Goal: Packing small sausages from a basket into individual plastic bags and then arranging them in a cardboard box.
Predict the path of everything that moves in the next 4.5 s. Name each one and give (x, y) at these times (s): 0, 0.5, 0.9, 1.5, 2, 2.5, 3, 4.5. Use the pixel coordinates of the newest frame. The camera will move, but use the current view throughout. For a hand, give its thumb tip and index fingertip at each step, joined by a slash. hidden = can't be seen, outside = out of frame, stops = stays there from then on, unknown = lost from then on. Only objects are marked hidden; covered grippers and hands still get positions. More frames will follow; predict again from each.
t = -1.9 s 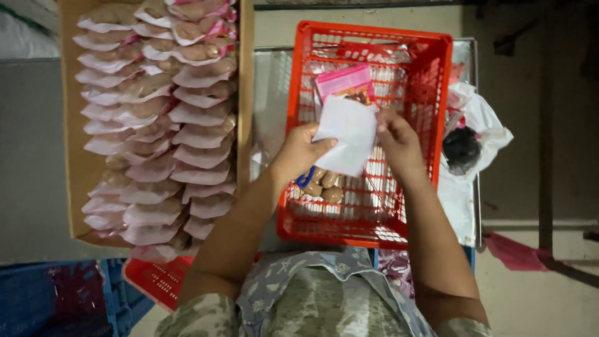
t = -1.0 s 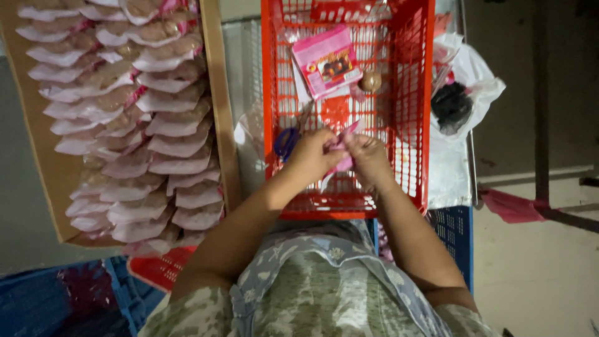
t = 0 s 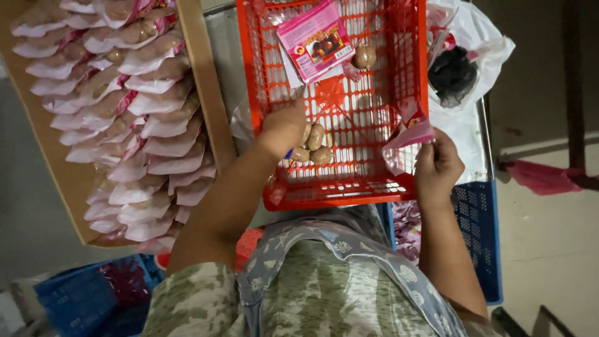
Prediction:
pink and white plastic bag: (408, 139) (409, 135) (408, 138) (404, 136) (401, 137) (404, 145) (405, 134) (347, 85)
blue-handled scissors: (294, 136) (361, 149) (369, 142) stops
string of small brown sausages: (307, 142) (307, 142) (303, 140) (306, 138) (315, 110) (322, 101) (312, 80) (343, 120)
left hand: (299, 126)/(300, 112) (359, 156)/(359, 128) (304, 124)/(302, 121) (313, 129)/(310, 112) (332, 94)/(325, 80) (329, 123)/(318, 106) (314, 93)/(311, 100) (337, 130)/(328, 145)
right hand: (432, 140)/(429, 128) (436, 136)/(433, 127) (433, 134)/(429, 127) (426, 133)/(424, 126) (423, 132)/(422, 124) (428, 135)/(423, 126) (410, 116)/(411, 98) (341, 91)/(344, 80)

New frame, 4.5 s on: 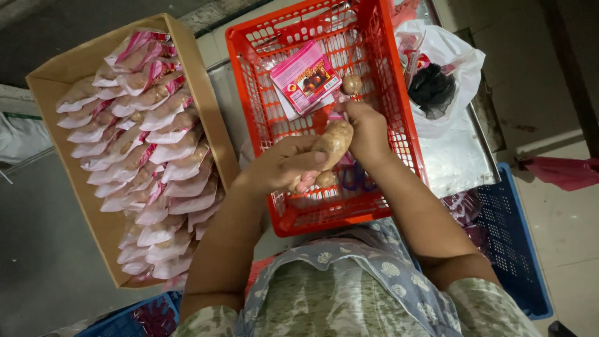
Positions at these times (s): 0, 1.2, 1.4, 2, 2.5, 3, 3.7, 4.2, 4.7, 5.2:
pink and white plastic bag: (337, 114) (340, 107) (340, 112) (331, 122) (323, 135) (325, 152) (327, 146) (327, 156) (323, 165) (321, 163)
string of small brown sausages: (329, 148) (332, 144) (332, 150) (316, 161) (315, 172) (319, 156) (315, 145) (311, 142) (314, 149) (310, 150)
left hand: (326, 157)/(321, 171) (330, 149)/(325, 163) (334, 151)/(330, 166) (317, 157)/(315, 167) (325, 146)/(328, 150) (327, 165)/(328, 139) (308, 151)/(302, 149) (302, 145)/(297, 129) (305, 156)/(300, 133) (316, 158)/(303, 131)
right hand: (332, 121)/(333, 110) (337, 115)/(338, 108) (346, 111)/(344, 102) (333, 114)/(332, 118) (322, 115)/(320, 120) (319, 133)/(317, 137) (359, 104)/(360, 87) (320, 163)/(326, 134) (311, 164)/(317, 147) (320, 171)/(320, 147)

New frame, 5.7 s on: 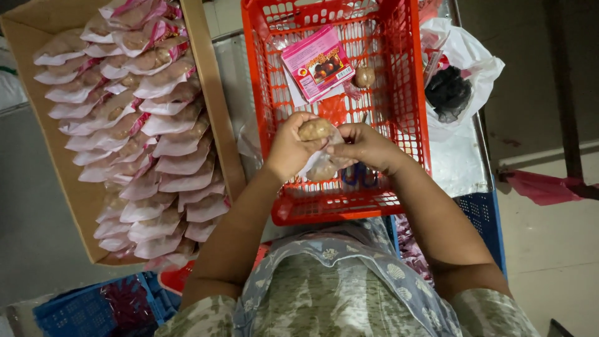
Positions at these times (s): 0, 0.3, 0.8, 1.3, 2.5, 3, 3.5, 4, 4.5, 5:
pink and white plastic bag: (324, 157) (328, 159) (332, 160) (333, 164) (352, 149) (358, 149) (356, 149) (356, 148) (347, 137) (351, 126)
string of small brown sausages: (317, 139) (322, 139) (331, 139) (329, 138) (334, 132) (344, 141) (354, 142) (356, 143) (350, 135) (355, 123)
left hand: (328, 142)/(318, 117) (327, 140)/(323, 116) (334, 140)/(336, 117) (330, 140)/(328, 114) (313, 131)/(320, 126) (322, 146)/(331, 129) (321, 153)/(343, 130) (317, 157)/(327, 160) (317, 146)/(327, 138) (334, 127)/(332, 124)
right hand: (323, 151)/(325, 146) (334, 145)/(331, 140) (337, 146)/(335, 141) (348, 136)/(335, 133) (365, 132)/(357, 133) (375, 128)/(355, 129) (373, 128)/(351, 125) (377, 128)/(350, 125) (369, 119)/(342, 114) (373, 113)/(346, 105)

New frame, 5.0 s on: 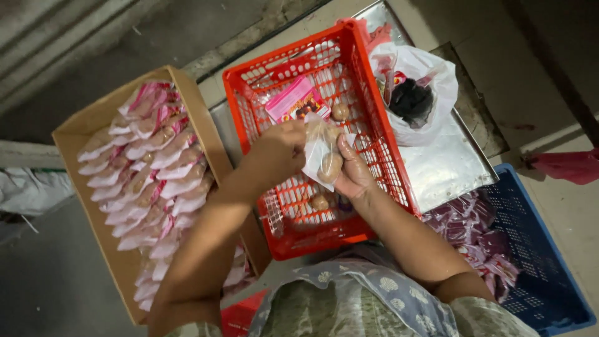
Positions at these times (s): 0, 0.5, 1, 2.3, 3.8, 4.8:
pink and white plastic bag: (322, 151) (322, 136) (324, 131) (327, 148) (320, 160) (299, 154)
string of small brown sausages: (325, 148) (325, 132) (324, 130) (329, 151) (325, 169) (305, 161)
left hand: (304, 156)/(301, 153) (307, 137)/(300, 140) (305, 142)/(293, 142) (328, 122)/(317, 134) (300, 158)/(289, 152) (256, 181)/(259, 175)
right hand: (340, 136)/(318, 134) (341, 122)/(321, 119) (346, 114)/(321, 109) (321, 141)/(323, 134) (317, 142)/(318, 147) (308, 147)/(297, 144)

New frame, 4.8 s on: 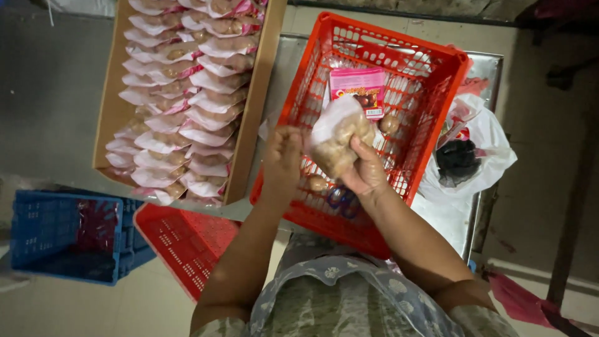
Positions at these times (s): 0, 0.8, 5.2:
pink and white plastic bag: (340, 138) (348, 172) hidden
string of small brown sausages: (340, 147) (348, 177) hidden
left hand: (294, 134)/(298, 130) (345, 152)/(339, 157) (382, 214)/(391, 209)
right hand: (352, 137)/(344, 128) (357, 155)/(348, 161) unknown

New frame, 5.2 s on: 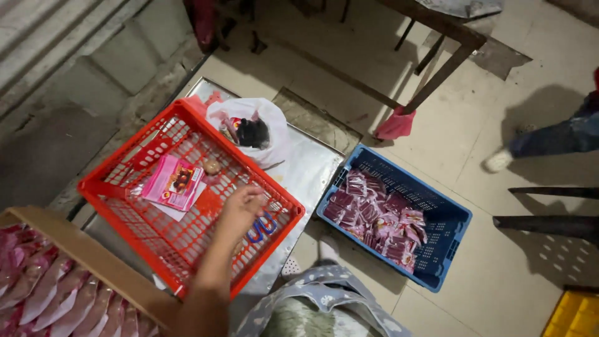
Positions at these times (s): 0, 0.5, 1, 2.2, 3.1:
left hand: (260, 198)/(261, 190) (299, 214)/(301, 209) (317, 264)/(326, 246) (292, 262)/(293, 256) outside

